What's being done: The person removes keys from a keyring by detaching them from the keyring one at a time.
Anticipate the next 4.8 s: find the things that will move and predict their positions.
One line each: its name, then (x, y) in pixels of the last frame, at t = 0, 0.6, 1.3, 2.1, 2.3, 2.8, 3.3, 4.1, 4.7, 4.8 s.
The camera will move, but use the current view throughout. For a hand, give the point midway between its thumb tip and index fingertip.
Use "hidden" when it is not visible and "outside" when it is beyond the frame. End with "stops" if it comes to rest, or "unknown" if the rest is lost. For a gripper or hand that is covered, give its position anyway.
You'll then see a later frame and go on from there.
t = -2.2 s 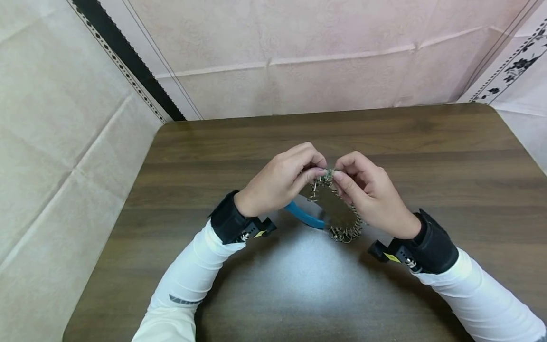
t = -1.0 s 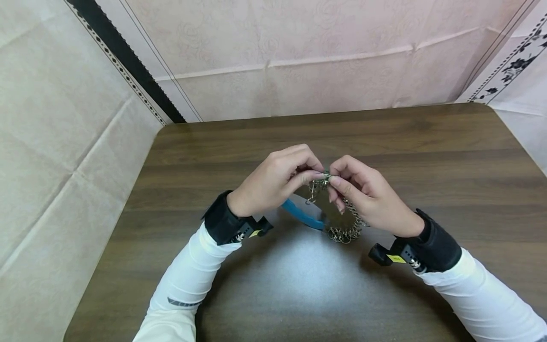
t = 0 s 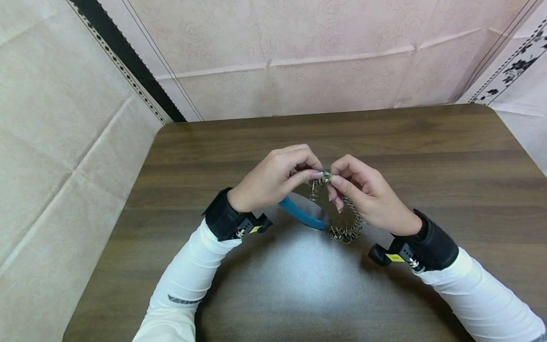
left hand: (319, 176) (325, 178) (322, 178) (318, 179) (320, 177) (328, 181) (329, 184) (324, 182) stops

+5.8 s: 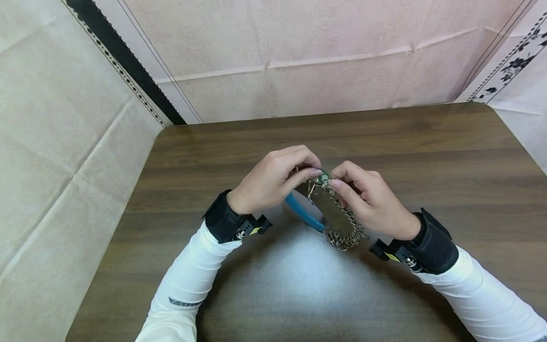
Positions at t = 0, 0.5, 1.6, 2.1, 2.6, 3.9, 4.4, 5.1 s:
key with green tag: (323, 177) (317, 174) (290, 161) (287, 163) (283, 167) (280, 172) hidden hidden
left hand: (317, 174) (310, 161) (286, 153) (283, 158) (277, 163) (273, 168) (313, 174) (315, 180)

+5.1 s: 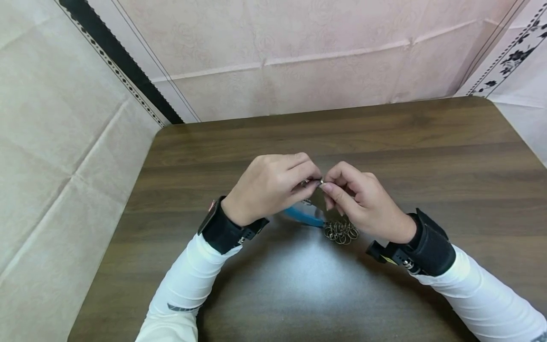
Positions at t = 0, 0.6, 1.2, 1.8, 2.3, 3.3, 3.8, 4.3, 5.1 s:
multi-ring key holder with blue handle: (319, 205) (326, 205) (321, 203) (315, 200) (311, 195) (306, 186) (307, 185) (304, 184) (309, 199)
left hand: (313, 178) (315, 168) (308, 163) (304, 159) (302, 155) (296, 148) (296, 148) (294, 148) (304, 175)
right hand: (322, 189) (338, 167) (329, 170) (318, 179) (312, 193) (312, 205) (315, 204) (321, 189) (329, 182)

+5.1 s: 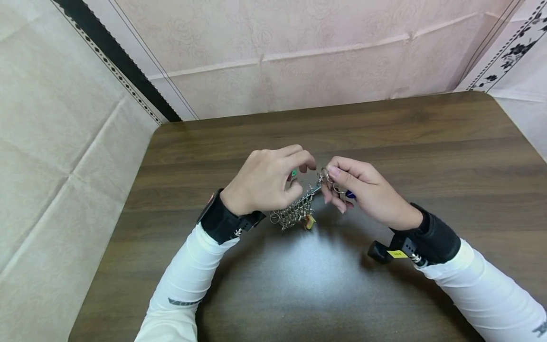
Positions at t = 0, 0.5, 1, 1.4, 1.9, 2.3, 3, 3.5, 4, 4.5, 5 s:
multi-ring key holder with blue handle: (308, 197) (309, 197) (310, 198) (311, 198) (310, 198) (313, 200) (318, 204) stops
left hand: (303, 173) (320, 175) (316, 173) (315, 169) (316, 168) (318, 169) (322, 173) (315, 168) stops

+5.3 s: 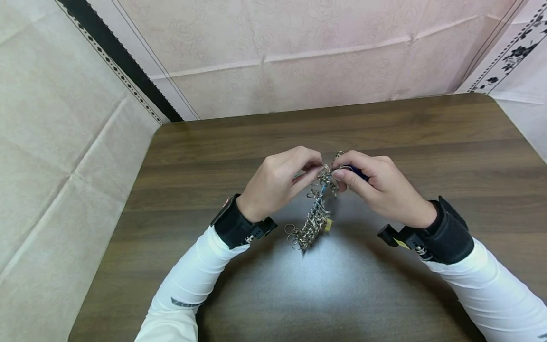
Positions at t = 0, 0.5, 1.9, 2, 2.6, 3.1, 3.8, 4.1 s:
right hand: (332, 173) (332, 175) (336, 160) (339, 157) (331, 173) (331, 175) (330, 173) (334, 170)

